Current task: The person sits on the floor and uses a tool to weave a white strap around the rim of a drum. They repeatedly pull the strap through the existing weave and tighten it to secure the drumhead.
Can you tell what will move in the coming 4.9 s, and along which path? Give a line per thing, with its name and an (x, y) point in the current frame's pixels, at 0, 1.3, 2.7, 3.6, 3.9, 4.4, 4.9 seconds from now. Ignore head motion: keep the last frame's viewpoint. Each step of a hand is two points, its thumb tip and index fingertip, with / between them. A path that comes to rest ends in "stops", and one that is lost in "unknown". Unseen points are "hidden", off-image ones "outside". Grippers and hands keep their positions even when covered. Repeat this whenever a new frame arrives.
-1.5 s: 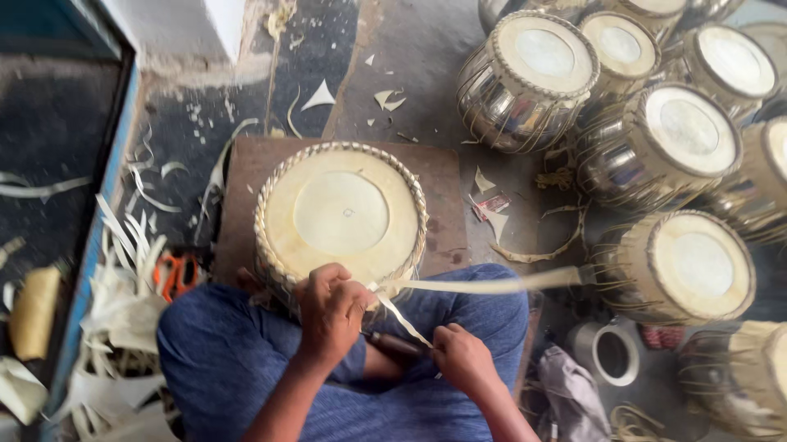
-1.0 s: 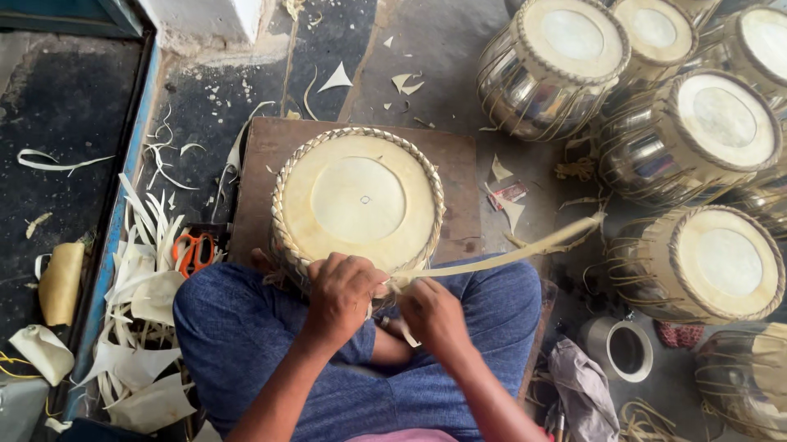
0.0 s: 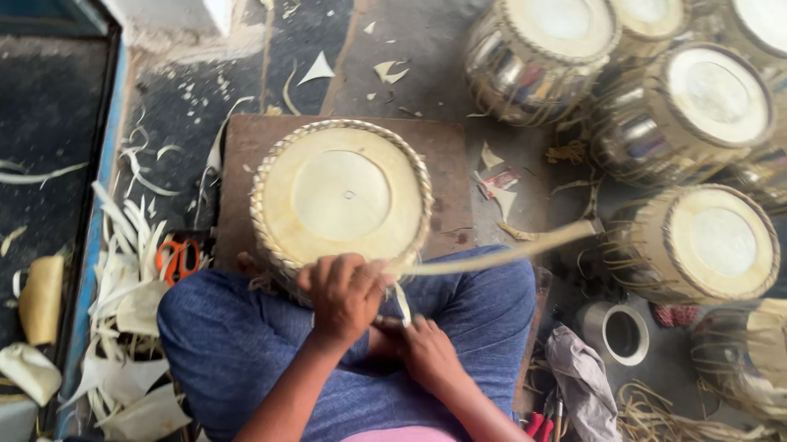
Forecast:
metal drum with braided rim: (341, 206) (325, 178) (332, 211) (336, 218) (336, 214) (330, 214) (330, 210)
wooden-handled awl: (386, 325) (405, 227) (399, 311) (387, 329) stops
white rawhide strap: (402, 303) (427, 277) stops
white rawhide strap: (498, 258) (498, 258) (498, 258) (348, 232) (350, 193) (466, 207) (428, 314)
left hand: (393, 274)/(383, 260) (370, 180)/(331, 161) (370, 263)/(370, 260) (364, 259)/(343, 255) (362, 264)/(341, 256) (371, 267)/(360, 258) (358, 254)/(345, 251)
right hand: (406, 339)/(404, 327) (406, 246)/(407, 210) (414, 307)/(411, 285) (401, 264)/(409, 254) (353, 248)/(364, 246) (420, 217)/(380, 246) (501, 353)/(495, 349)

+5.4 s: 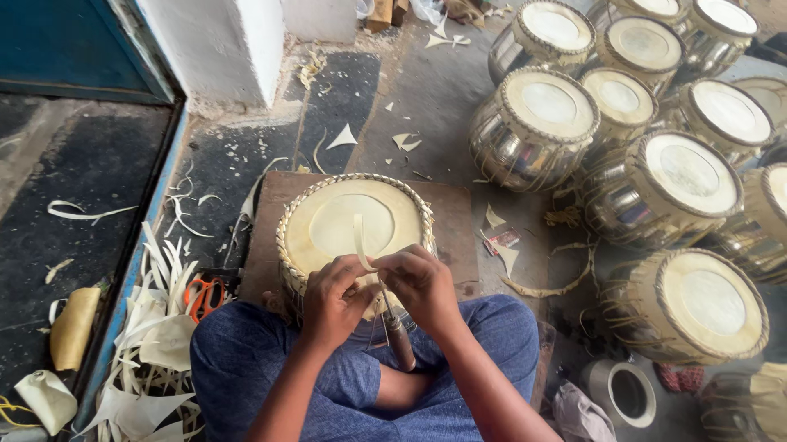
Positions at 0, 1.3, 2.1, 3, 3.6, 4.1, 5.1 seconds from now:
wooden-handled awl: (397, 336) (397, 336) (390, 339) (401, 363) (401, 363) (401, 363) (394, 379)
white rawhide strap: (362, 246) (353, 256) (373, 214) (391, 285) (411, 330) (404, 325) (425, 349)
left hand: (381, 285)/(372, 267) (372, 278)/(367, 277) (385, 267)/(379, 251) (386, 295)/(384, 284) (382, 301)/(376, 287) (378, 305)/(380, 303) (385, 328)/(378, 300)
right hand: (384, 276)/(377, 265) (388, 283)/(383, 271) (368, 327)/(366, 306) (403, 313)/(407, 300) (428, 322)/(430, 311) (407, 330)/(416, 330) (410, 372)/(410, 360)

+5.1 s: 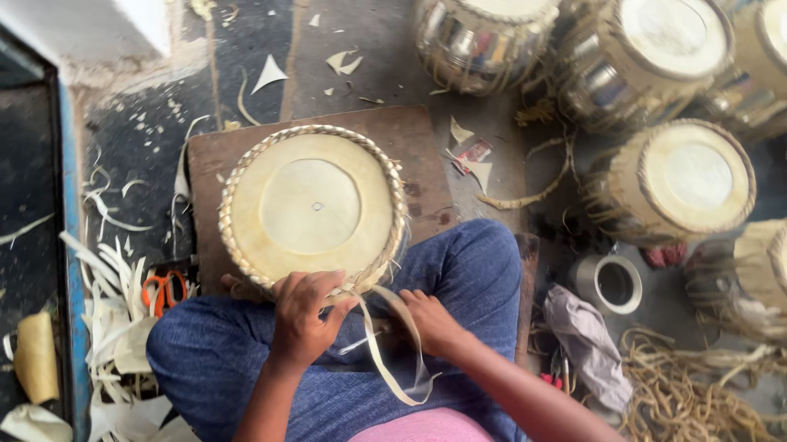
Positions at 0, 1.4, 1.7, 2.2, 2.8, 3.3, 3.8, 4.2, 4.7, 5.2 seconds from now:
wooden-handled awl: (384, 331) (585, 191) (375, 178) (303, 188) (310, 241) (310, 230) stops
white rawhide strap: (381, 362) (381, 362) (381, 362) (381, 362) (381, 362) (343, 354) (361, 371) (349, 361) (346, 355) (357, 342)
left hand: (357, 299)/(341, 275) (318, 272)/(310, 262) (319, 262)/(312, 250) (311, 260)/(307, 243) (291, 269)/(288, 262) (333, 317)/(339, 326) (345, 333)/(360, 319) (365, 334)/(375, 318) (343, 315)/(346, 311) (349, 307)/(352, 305)
right hand: (398, 323)/(396, 311) (624, 176)/(632, 148) (395, 139)/(398, 122) (326, 147)/(323, 179) (304, 229)/(306, 188) (374, 363)/(372, 375) (403, 347)/(393, 339) (378, 332)/(374, 319) (377, 318)/(378, 309) (365, 316)/(359, 298)

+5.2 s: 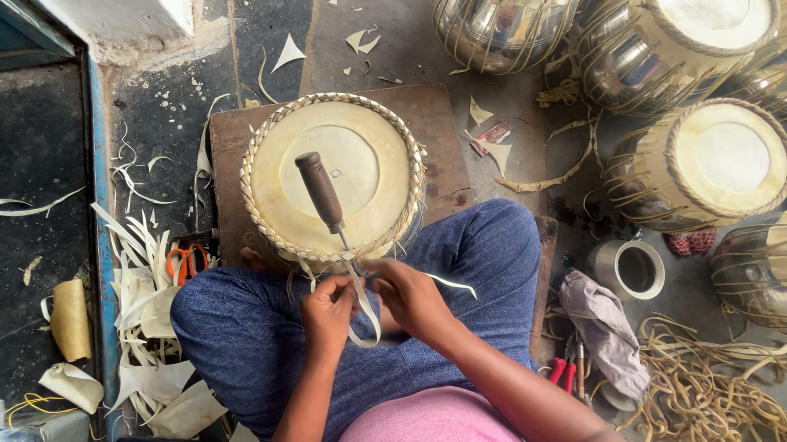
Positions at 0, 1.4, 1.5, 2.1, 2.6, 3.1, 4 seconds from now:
wooden-handled awl: (321, 196) (430, 281) (430, 308) (406, 296) stops
white rawhide strap: (366, 313) (388, 291) (388, 291) (387, 284) (372, 216) (375, 218) (404, 239)
left hand: (359, 281)/(362, 280) (358, 260)/(349, 238) (359, 259)/(344, 236) (364, 260)/(340, 238) (358, 259)/(350, 243) (355, 261)/(346, 245) (353, 259)/(344, 251)
right hand: (375, 288)/(370, 270) (431, 305)/(410, 273) (428, 324)/(417, 300) (366, 241)/(373, 233) (366, 254)/(375, 218) (363, 244)/(363, 217) (383, 193)/(375, 202)

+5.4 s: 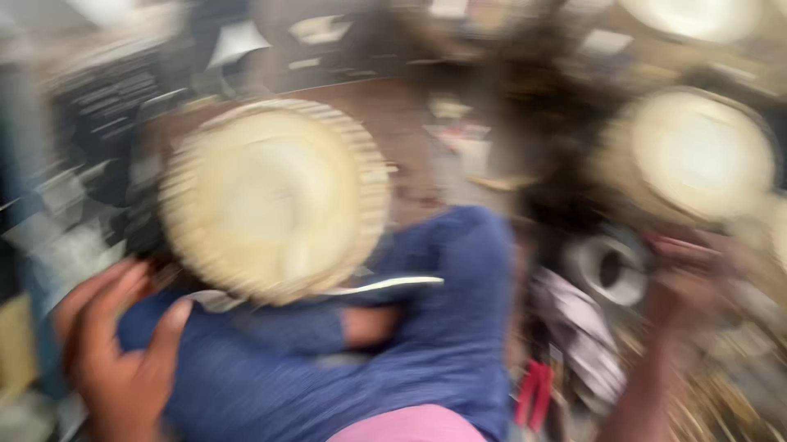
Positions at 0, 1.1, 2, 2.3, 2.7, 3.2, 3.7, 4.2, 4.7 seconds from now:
metal drum with braided rim: (275, 200) (210, 215) (207, 233) (214, 230) (218, 239) stops
wooden-handled awl: hidden (53, 213) (195, 272) (204, 265) stops
white rawhide strap: (387, 284) (387, 284) (387, 284) (309, 319) (310, 334) (322, 350) (288, 350) (287, 346) (282, 347)
left hand: (185, 309)/(140, 283) (223, 283)/(217, 259) (208, 295)/(214, 283) (214, 282)/(222, 272) (227, 320)/(222, 316) (273, 338)/(293, 338) (316, 342)/(318, 329) (283, 322)/(288, 313) (284, 316)/(287, 310)
right hand: (616, 238)/(626, 228) (141, 167)/(152, 195) (177, 215)/(166, 228) (301, 355)/(301, 337) (313, 371)/(303, 365) (359, 343)/(361, 340) (305, 353)/(298, 340) (320, 340)/(319, 331) (302, 336)/(299, 326)

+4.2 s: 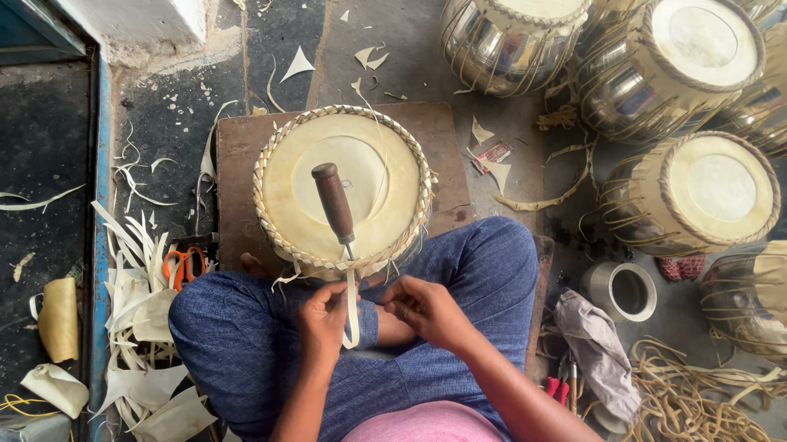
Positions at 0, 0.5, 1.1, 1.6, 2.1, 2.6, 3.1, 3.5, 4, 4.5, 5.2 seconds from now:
wooden-handled awl: (334, 206) (334, 206) (334, 206) (334, 206) (349, 210) (410, 53) (402, 306) (406, 307) (406, 307) (412, 310) (499, 233)
white rawhide strap: (352, 313) (351, 310) (353, 307) (355, 305) (362, 298) (362, 281) (362, 281) (406, 217) (443, 246) (430, 199) (408, 120)
left hand: (351, 292)/(356, 286) (354, 286)/(356, 282) (358, 284)/(358, 282) (354, 284)/(356, 279) (355, 284)/(333, 278) (357, 276)/(375, 267) (366, 271)/(362, 255) (362, 274)/(363, 259) (382, 269)/(373, 270) (385, 268)/(377, 257) (383, 277)/(373, 255)
right hand: (389, 307)/(389, 299) (377, 298)/(375, 289) (371, 285)/(369, 273) (376, 270)/(380, 261) (327, 177)/(317, 164) (412, 47)/(412, 14) (408, 312)/(403, 296) (376, 234)/(378, 233) (379, 248)/(378, 244) (423, 293)/(426, 295) (471, 232)/(481, 201)

